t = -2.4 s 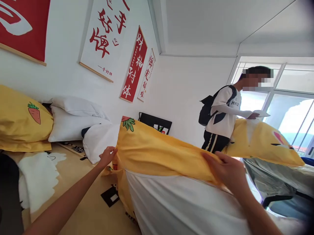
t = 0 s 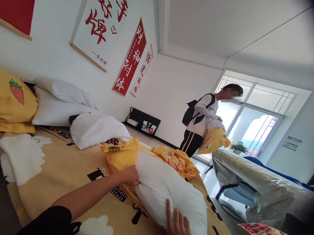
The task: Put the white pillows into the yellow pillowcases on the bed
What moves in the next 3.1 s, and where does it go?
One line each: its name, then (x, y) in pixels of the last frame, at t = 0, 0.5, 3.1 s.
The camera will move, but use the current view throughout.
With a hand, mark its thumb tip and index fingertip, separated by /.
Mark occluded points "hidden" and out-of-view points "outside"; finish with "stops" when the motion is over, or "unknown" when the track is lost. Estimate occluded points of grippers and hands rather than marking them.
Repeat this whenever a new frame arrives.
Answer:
white pillow: (169, 189) (169, 168) (164, 179)
yellow pillowcase with carrot print: (124, 160) (132, 167) (130, 164)
left hand: (139, 182)/(134, 181) (152, 185)/(150, 181) (130, 178)/(129, 181)
right hand: (172, 217)/(166, 200) (167, 160)/(161, 153) (160, 196)/(150, 181)

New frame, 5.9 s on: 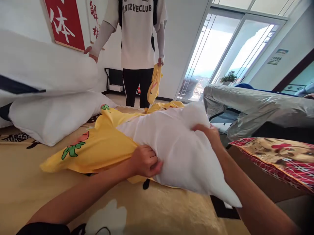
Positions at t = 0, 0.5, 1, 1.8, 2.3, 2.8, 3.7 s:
white pillow: (177, 147) (158, 160) (136, 175) (136, 160) (122, 164) stops
yellow pillowcase with carrot print: (103, 144) (110, 114) (124, 127) (158, 132) (128, 125) (135, 126) (129, 138)
left hand: (162, 162)/(151, 165) (167, 141)/(164, 140) (106, 186)/(117, 174) (150, 112)/(148, 117) (118, 148)/(116, 152) (90, 144)/(91, 144) (81, 161)/(74, 167)

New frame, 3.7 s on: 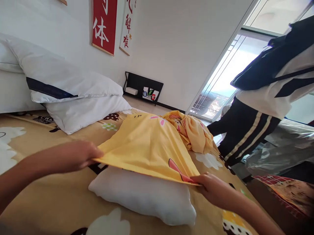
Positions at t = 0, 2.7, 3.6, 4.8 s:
white pillow: (147, 193) (145, 168) (152, 152) (160, 156)
yellow pillowcase with carrot print: (147, 145) (159, 129) stops
left hand: (97, 157)/(91, 162) (161, 145)/(152, 149) (159, 134)/(155, 136) (136, 132)/(141, 126)
right hand: (197, 182)/(197, 189) (154, 159)/(153, 158) (146, 163)/(155, 144) (155, 166)/(143, 148)

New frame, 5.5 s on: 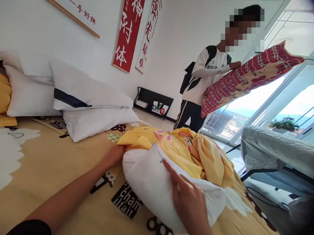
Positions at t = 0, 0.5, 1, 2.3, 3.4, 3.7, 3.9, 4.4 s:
white pillow: (162, 183) (197, 168) (173, 161) (172, 193) (163, 194) (157, 195) (154, 194) (160, 185)
yellow pillowcase with carrot print: (159, 142) (146, 136) hidden (166, 143) (169, 147) (164, 149) (163, 149) (157, 144)
left hand: (128, 150)/(127, 146) (141, 158)/(139, 160) unknown
right hand: (178, 178)/(167, 160) (236, 148)/(230, 135) (185, 134)/(165, 113) (181, 187)/(172, 162) (162, 178)/(154, 158) (138, 182)/(132, 174) (145, 170)/(139, 160) (169, 169)/(160, 153)

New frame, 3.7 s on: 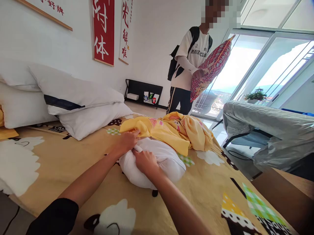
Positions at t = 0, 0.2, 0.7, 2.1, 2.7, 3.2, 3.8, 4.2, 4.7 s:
white pillow: (155, 162) (153, 162) (156, 156) (156, 160) (159, 161) (169, 164) (174, 161) (176, 164) (172, 165)
yellow pillowcase with carrot print: (156, 131) (155, 131) (151, 128) (152, 131) (151, 129) (159, 127) (168, 127) (163, 129) (156, 135)
left hand: (136, 137)/(138, 133) (129, 140)/(133, 136) (127, 140)/(128, 136) (137, 143)/(139, 141) (134, 149)/(135, 142) (152, 142)/(152, 136) (167, 137)/(170, 138) (158, 144)/(162, 145) (131, 160)/(136, 160)
right hand: (140, 156)/(134, 153) (143, 148)/(137, 143) (161, 144)/(154, 134) (141, 155)/(143, 150) (158, 149)/(160, 141) (174, 156)/(180, 145) (176, 165)/(179, 152) (171, 149)/(171, 146) (160, 181)/(155, 166)

